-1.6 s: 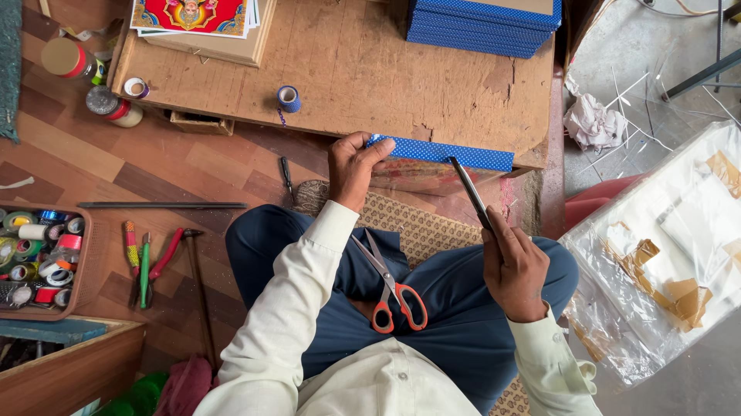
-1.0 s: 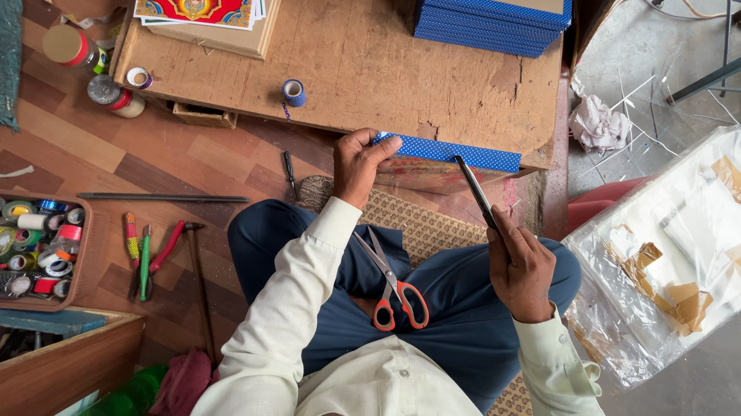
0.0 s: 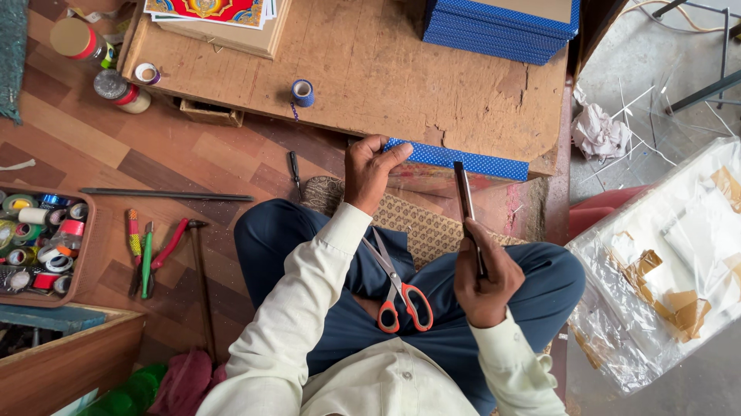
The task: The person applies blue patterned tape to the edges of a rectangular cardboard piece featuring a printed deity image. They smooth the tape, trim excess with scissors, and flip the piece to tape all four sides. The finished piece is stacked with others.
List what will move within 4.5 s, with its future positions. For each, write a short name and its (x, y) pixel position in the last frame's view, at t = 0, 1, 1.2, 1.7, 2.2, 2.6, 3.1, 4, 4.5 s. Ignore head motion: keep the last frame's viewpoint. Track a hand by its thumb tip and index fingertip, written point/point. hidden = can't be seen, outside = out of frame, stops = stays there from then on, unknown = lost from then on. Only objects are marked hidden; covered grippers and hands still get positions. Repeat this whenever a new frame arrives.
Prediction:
cardboard panel with deity print and blue taped edges: (449, 171) (448, 176) (448, 174) (437, 169) (441, 167) (434, 166) (430, 163) (459, 175) (451, 177)
long flat metal cutter: (468, 211) (491, 193) (441, 253) (424, 282) stops
left hand: (408, 146)/(406, 154) (405, 156)/(403, 164) (408, 148)/(407, 154) (410, 138)/(409, 144) (407, 128)/(400, 141) (406, 129)/(397, 141) (394, 107)/(395, 114) (485, 150)/(470, 146) (476, 143)/(461, 138)
right hand: (471, 238)/(476, 220) (488, 230)/(498, 208) (445, 282)/(450, 261) (440, 158)/(464, 126) (439, 133)/(449, 144) (437, 140)/(446, 126) (435, 148)/(434, 150) (514, 156)/(513, 161) (479, 176)/(489, 160)

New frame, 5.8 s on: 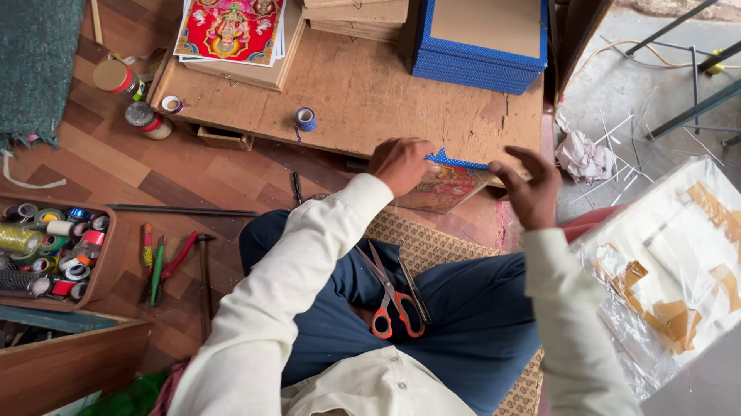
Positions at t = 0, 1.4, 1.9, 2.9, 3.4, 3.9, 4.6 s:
cardboard panel with deity print and blue taped edges: (438, 185) (442, 179) (427, 183) (431, 183) (439, 185) (456, 192) (359, 154)
left hand: (442, 166)/(438, 152) (432, 162)/(439, 143) (443, 152)/(443, 150) (433, 147)/(431, 149) (439, 167)/(432, 159) (412, 184)/(426, 178) (360, 224)/(366, 215)
right hand: (492, 165)/(507, 152) (402, 209)/(413, 208) (447, 170)/(459, 152) (443, 179)/(442, 168) (517, 164)/(516, 159) (506, 204)/(478, 193) (394, 307)/(397, 297)

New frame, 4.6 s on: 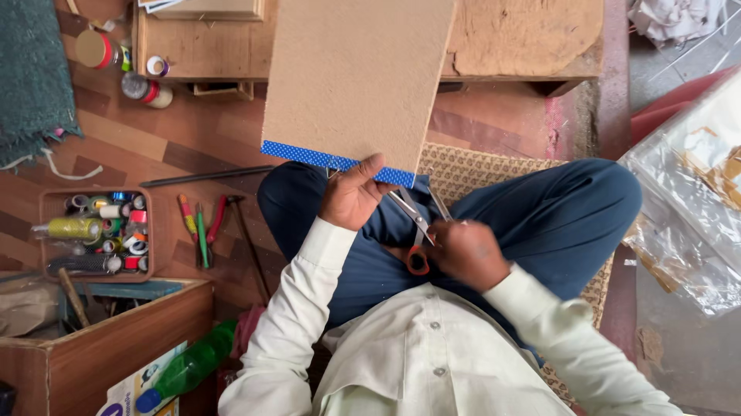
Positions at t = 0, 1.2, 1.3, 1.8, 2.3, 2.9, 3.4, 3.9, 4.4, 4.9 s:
cardboard panel with deity print and blue taped edges: (359, 75) (339, 25) (339, 24) (348, 28) (376, 37) (371, 43) (361, 24) (409, 32) (431, 122) (409, 53)
orange-handled scissors: (421, 228) (448, 192) (447, 192) (442, 200) (458, 184) (444, 200) (408, 231) (405, 227) (409, 231) (409, 231)
left hand: (375, 160)/(381, 148) (401, 138)/(398, 110) (401, 139)/(401, 111) (400, 143)/(402, 119) (414, 164)/(421, 150) (398, 159)/(402, 136) (370, 122)/(373, 115) (371, 131)/(368, 117) (332, 149)/(327, 151) (354, 129)/(363, 104)
right hand: (432, 240)/(433, 229) (428, 244)/(425, 200) (424, 241)/(427, 198) (414, 235)/(421, 207) (420, 209)/(426, 183) (417, 221)/(430, 197) (413, 252)/(422, 238) (419, 241)/(425, 224) (593, 91)/(573, 42) (526, 95)/(534, 71)

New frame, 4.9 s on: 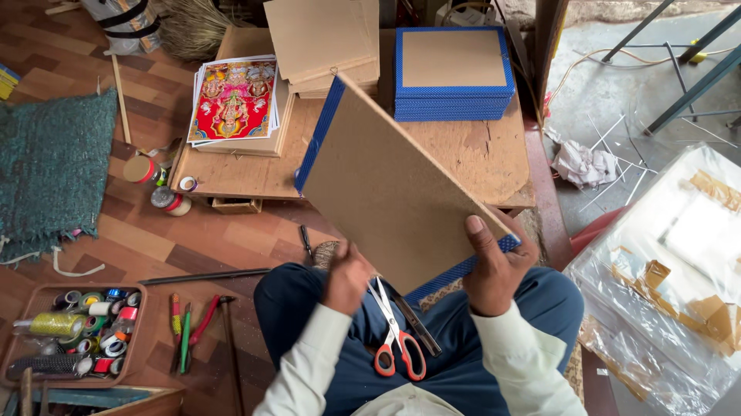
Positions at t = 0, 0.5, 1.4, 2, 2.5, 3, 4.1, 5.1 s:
cardboard panel with deity print and blue taped edges: (394, 191) (347, 180) (320, 172) (317, 174) (319, 177) (327, 194) (337, 217) (348, 231)
orange-handled scissors: (394, 328) (393, 328) (456, 293) (455, 294) (451, 298) (450, 288) (441, 276) (438, 259)
left hand: (349, 241)/(357, 223) (337, 250)/(334, 231) (312, 248)/(304, 249) (306, 255)/(298, 257) (307, 257)/(299, 260) (316, 268)/(311, 246) (325, 275)/(318, 252) (333, 288)/(330, 268)
right hand: (474, 220)/(478, 205) (400, 337)/(404, 324) (447, 351)/(432, 305) (445, 356)/(454, 292) (440, 346)/(446, 299) (433, 342)/(447, 280) (418, 325)/(436, 272) (411, 311)/(434, 256)

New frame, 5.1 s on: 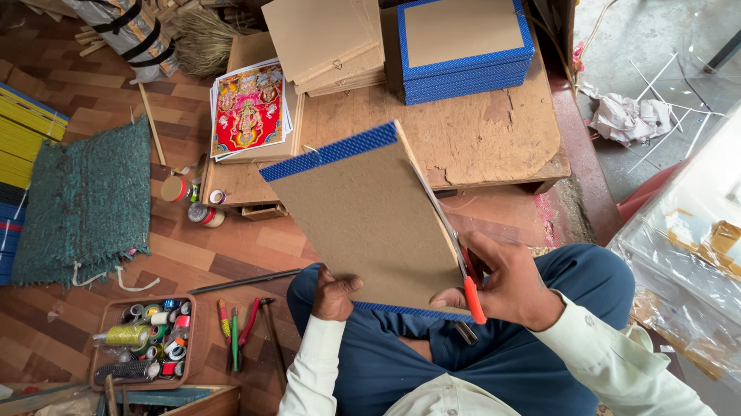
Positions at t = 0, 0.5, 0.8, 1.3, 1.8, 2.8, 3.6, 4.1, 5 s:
cardboard panel with deity print and blue taped edges: (370, 225) (378, 238) (384, 241) (353, 224) (317, 188) (440, 138) (428, 157) stops
orange-handled scissors: (459, 250) (459, 243) (461, 240) (466, 242) (445, 273) (439, 276) stops
blue patterned tape roll: hidden hidden hidden hidden hidden (317, 175) (411, 221) (423, 233) (391, 232)
left hand: (362, 284)/(357, 264) (366, 291)/(363, 267) (367, 293)/(365, 268) (336, 279)/(332, 259) (310, 258)/(306, 242) (359, 192)/(365, 190) (411, 231)/(411, 221) (426, 247)/(426, 236) (411, 237)/(398, 236)
right hand: (436, 305)/(456, 245) (430, 286)/(440, 217) (434, 281)/(438, 223) (470, 277)/(468, 256) (459, 292)/(457, 277) (445, 165)/(434, 153) (430, 228)/(435, 202) (437, 240)/(436, 231) (487, 207)/(490, 213)

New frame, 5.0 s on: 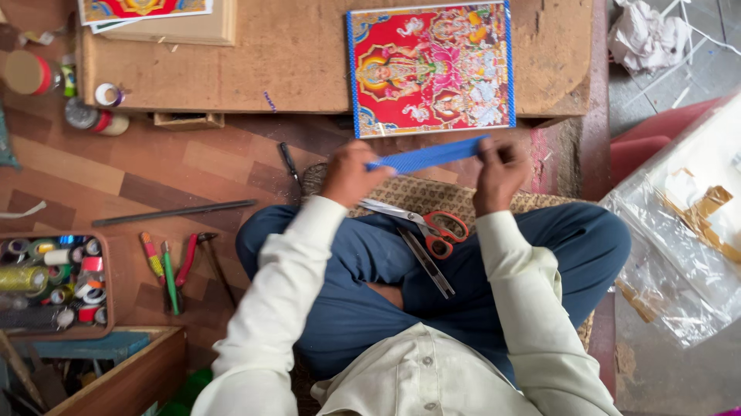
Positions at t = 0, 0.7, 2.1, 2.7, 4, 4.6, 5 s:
orange-handled scissors: (418, 220) (418, 220) (418, 220) (418, 220) (418, 220) (413, 219) (409, 261)
blue patterned tape roll: (368, 168) (336, 147) (339, 140) (339, 140) (354, 150) (357, 145) (356, 144)
left hand: (390, 173)/(372, 169) (359, 147)/(348, 139) (359, 142)/(351, 139) (359, 140)/(351, 139) (360, 135)/(363, 138) (367, 133)/(367, 133) (369, 133)/(369, 135)
right hand: (481, 142)/(484, 149) (514, 130)/(516, 140) (514, 125)/(514, 122) (514, 124)/(514, 121) (373, 145)/(380, 140) (434, 236)/(436, 207) (441, 259)/(399, 273)

